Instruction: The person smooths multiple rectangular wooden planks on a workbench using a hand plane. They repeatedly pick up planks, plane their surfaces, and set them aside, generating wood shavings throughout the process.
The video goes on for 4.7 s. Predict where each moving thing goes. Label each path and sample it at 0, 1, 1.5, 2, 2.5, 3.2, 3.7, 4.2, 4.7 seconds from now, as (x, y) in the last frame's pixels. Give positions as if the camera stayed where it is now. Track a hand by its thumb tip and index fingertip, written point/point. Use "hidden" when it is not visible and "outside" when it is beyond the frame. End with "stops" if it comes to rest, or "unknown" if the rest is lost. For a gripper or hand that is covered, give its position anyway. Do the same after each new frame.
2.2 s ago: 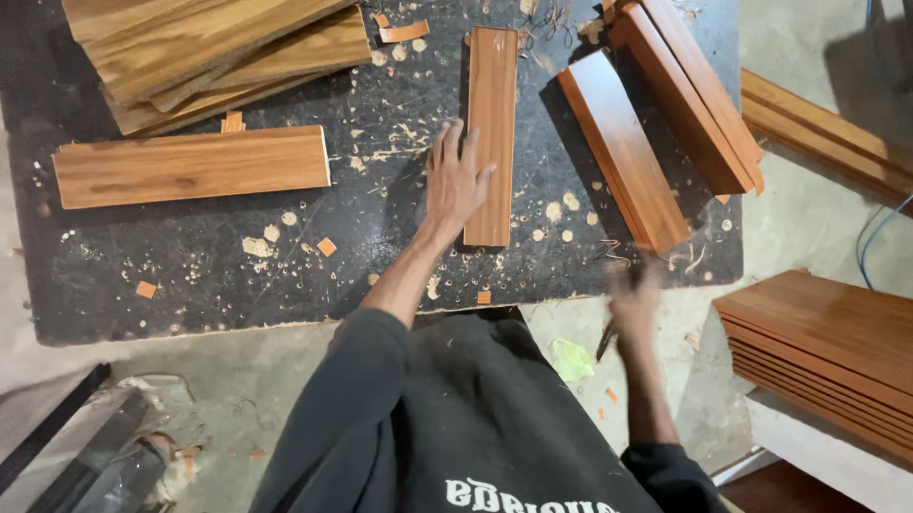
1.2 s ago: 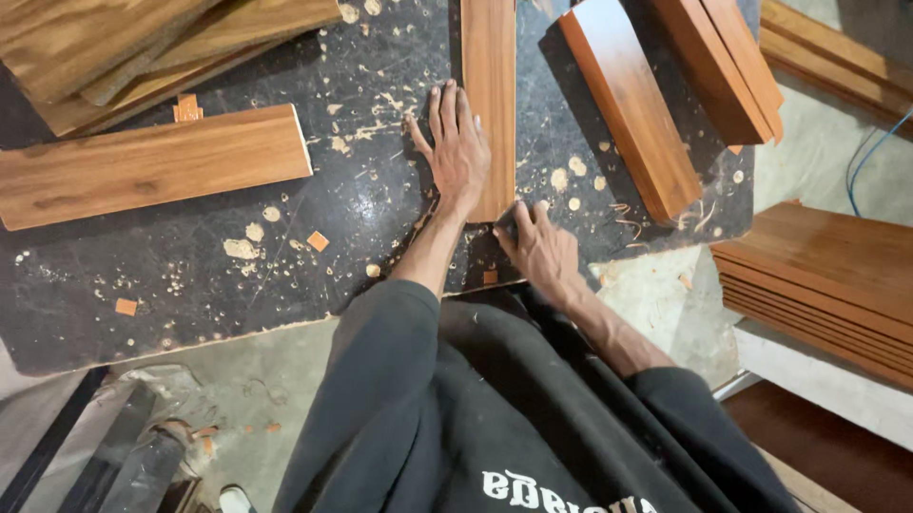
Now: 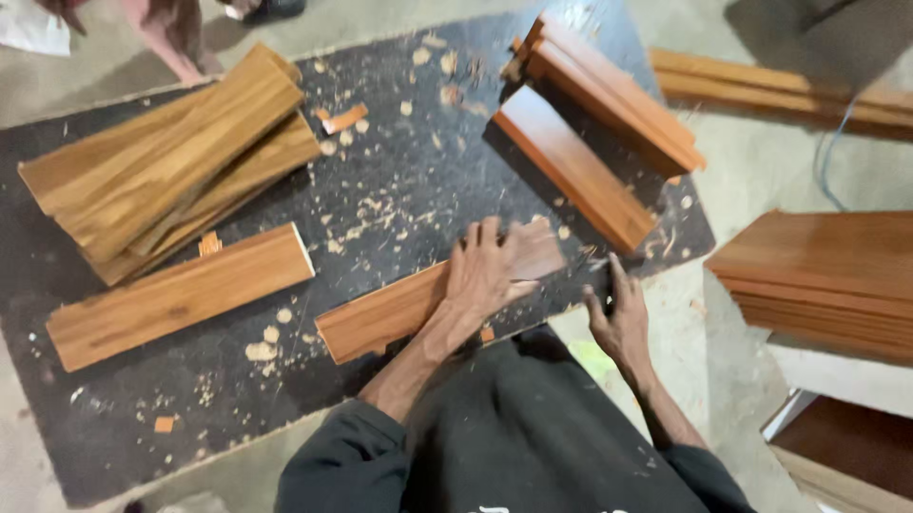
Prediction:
flat metal plane blade: (611, 295) (532, 235) (573, 293) (551, 275) (520, 245) (583, 282) (510, 274) (424, 219) (413, 147)
narrow wooden plank: (435, 292) (429, 276) (437, 290) (424, 288) (420, 281) (449, 252) (429, 251) (432, 258) (412, 247)
left hand: (533, 290)/(515, 224) (507, 232)/(499, 212) (518, 273)/(521, 276) (509, 279)/(489, 283) (489, 234)/(491, 215) (515, 307)/(510, 265) (381, 202)/(372, 187) (379, 218)/(375, 196) (381, 214)/(363, 201)
right hand: (585, 290)/(612, 252) (518, 246)/(511, 214) (522, 312)/(541, 261) (534, 282)/(540, 243) (497, 246)/(502, 218) (562, 289)/(582, 248) (474, 286)/(488, 260) (404, 232)/(406, 201) (395, 218)/(373, 199)

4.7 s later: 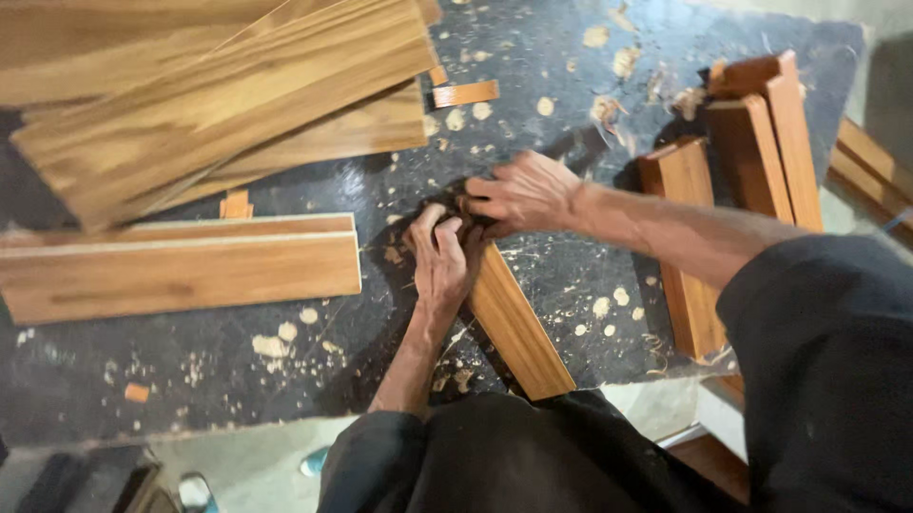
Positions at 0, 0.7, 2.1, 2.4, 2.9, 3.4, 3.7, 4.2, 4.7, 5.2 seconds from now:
flat metal plane blade: (556, 160) (622, 348) (647, 349) (625, 315) (649, 298) (566, 391) (533, 404) (516, 445) (561, 396) (687, 342)
narrow wooden plank: (502, 302) (538, 327) (531, 350) (528, 341) (488, 398) (469, 449) (461, 462) outside (140, 458) (208, 380)
stack of narrow wooden planks: (688, 249) (688, 249) (688, 249) (688, 249) (688, 249) (688, 249) (688, 249) (688, 249) (688, 249) (706, 252)
left hand: (476, 225)/(465, 207) (539, 306)/(554, 246) (590, 275)/(593, 251) (592, 277)/(603, 257) (518, 326)/(508, 299) (397, 432)/(347, 427) (387, 431)/(364, 429) (449, 456)/(420, 417) (251, 396)/(255, 374) (329, 353)/(330, 359)
right hand: (489, 238)/(473, 197) (594, 338)/(623, 307) (597, 313)/(631, 290) (593, 304)/(620, 271) (627, 300)/(677, 265) (543, 396)/(555, 358) (513, 414)/(526, 373) (503, 457)/(496, 416) (539, 408)/(550, 366) (668, 345)/(719, 328)

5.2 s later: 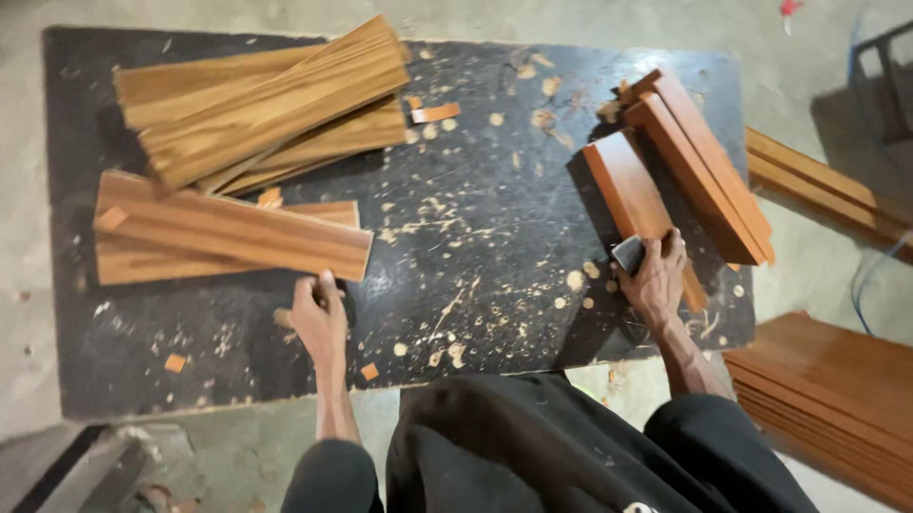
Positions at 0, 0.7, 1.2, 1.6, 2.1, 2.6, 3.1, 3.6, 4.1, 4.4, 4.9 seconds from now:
flat metal plane blade: (629, 256) (638, 236) (560, 286) (551, 263) (544, 265) (557, 273) (542, 266) (566, 275) (621, 256) (624, 253) (591, 273)
narrow wooden plank: (235, 225) (225, 203) stops
stack of narrow wooden planks: (639, 211) (620, 185) (509, 243) (513, 214) (516, 194) (531, 227) (513, 218) (518, 230) (571, 207) (568, 213) (568, 173)
left hand: (325, 272)/(327, 287) (455, 263)/(444, 251) (531, 223)/(500, 210) (547, 241)/(522, 208) (567, 246)/(523, 204) (553, 263)/(532, 203) (546, 266)/(509, 202) (480, 223)/(470, 202) (557, 256)/(541, 215) (562, 236)/(602, 178) (649, 106)/(668, 78)
right hand: (617, 265)/(647, 235) (621, 261)/(658, 225) (538, 284)/(553, 256) (538, 281)/(546, 234) (511, 267)/(533, 227) (527, 279)/(539, 239) (518, 288)/(532, 233) (548, 294)/(571, 261) (599, 268)/(635, 238) (604, 268)/(635, 240) (586, 280)/(609, 247)

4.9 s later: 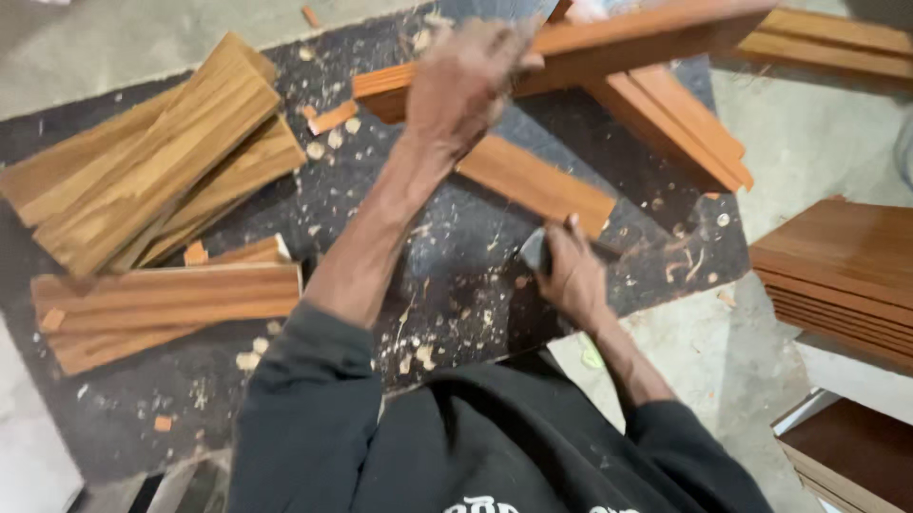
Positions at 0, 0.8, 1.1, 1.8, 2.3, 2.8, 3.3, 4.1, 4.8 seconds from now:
flat metal plane blade: (539, 254) (545, 320) (541, 301) (482, 246) (594, 307) (699, 410) (761, 443) (682, 292) (535, 229)
narrow wooden plank: hidden (375, 328) (370, 320) (374, 271) (370, 277) (410, 372) (410, 372) (463, 306) (396, 242)
left hand: (518, 69)/(525, 29) (466, 287)/(467, 260) (466, 277)/(465, 260) (459, 251)/(455, 246) (467, 245)/(459, 242) (511, 243)/(476, 193) (549, 248)/(520, 179) (469, 330)/(463, 291) (464, 338)/(428, 273)
right hand: (537, 262)/(552, 220) (552, 343)/(540, 319) (566, 324)/(552, 292) (493, 246)/(494, 245) (606, 310)/(603, 308) (698, 411)/(696, 388) (744, 426)/(775, 392) (728, 331)/(707, 318) (502, 279)/(507, 286)

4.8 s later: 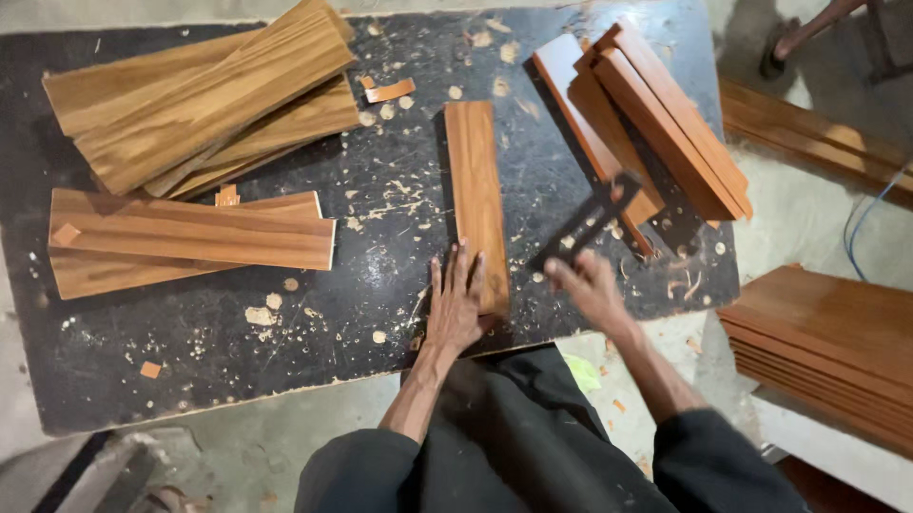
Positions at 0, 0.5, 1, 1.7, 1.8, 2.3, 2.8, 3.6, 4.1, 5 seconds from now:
flat metal plane blade: (585, 224) (520, 59) (558, 248) (678, 322) (691, 331) (552, 264) (503, 139) (518, 214) (537, 296) (546, 250)
narrow wooden plank: (476, 209) (485, 207) (497, 193) (501, 228) (507, 226) (497, 200) (490, 210) (481, 219) (443, 243) (419, 298)
left hand: (499, 318)/(480, 251) (486, 298)/(483, 257) (523, 302)/(495, 245) (527, 350)/(532, 330) (511, 304)/(508, 279) (485, 223)/(488, 214) (477, 113)/(488, 102) (469, 178)/(436, 151) (477, 250)/(496, 193) (511, 231)/(520, 213)
right hand: (549, 265)/(549, 273) (503, 104)/(505, 99) (538, 280)/(538, 270) (700, 346)/(709, 342) (729, 325)/(730, 321) (527, 260)/(551, 231) (479, 134)/(501, 110) (499, 216)/(517, 190) (518, 298)/(551, 269) (522, 244)/(542, 223)

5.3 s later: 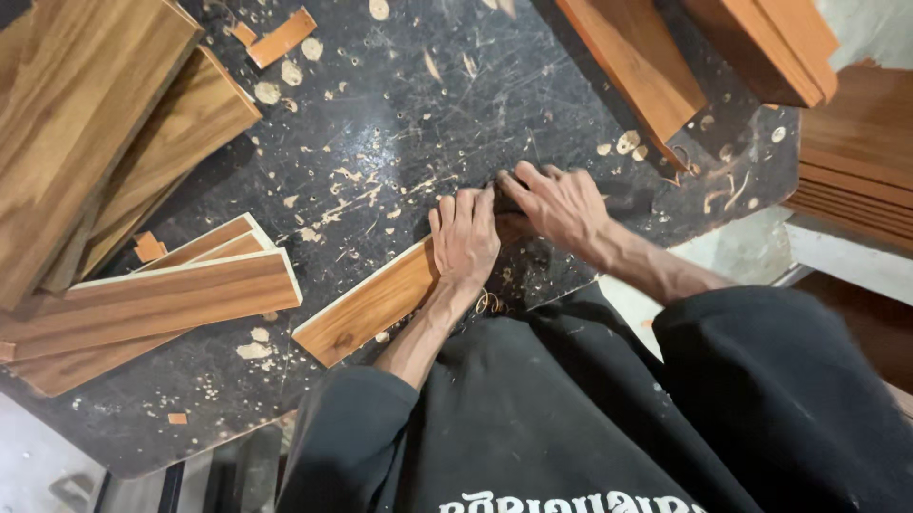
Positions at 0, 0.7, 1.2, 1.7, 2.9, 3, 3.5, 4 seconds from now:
flat metal plane blade: (571, 207) (526, 202) (521, 177) (497, 230) (583, 287) (588, 291) (538, 312) (606, 240)
narrow wooden plank: (402, 282) (404, 289) (441, 273) (441, 273) (422, 289) (417, 293) (370, 280) (386, 294)
left hand: (487, 205)/(491, 186) (490, 202)/(487, 190) (519, 231)/(502, 168) (476, 254)/(468, 240) (472, 289)/(427, 247) (458, 289)/(420, 248) (503, 334)/(488, 293) (511, 263)/(454, 210)
right hand: (507, 218)/(502, 168) (508, 201)/(489, 165) (557, 124)/(559, 148) (564, 233)/(572, 213) (580, 261)/(577, 240) (582, 263)/(582, 242) (530, 318)/(537, 298) (622, 238)/(627, 227)

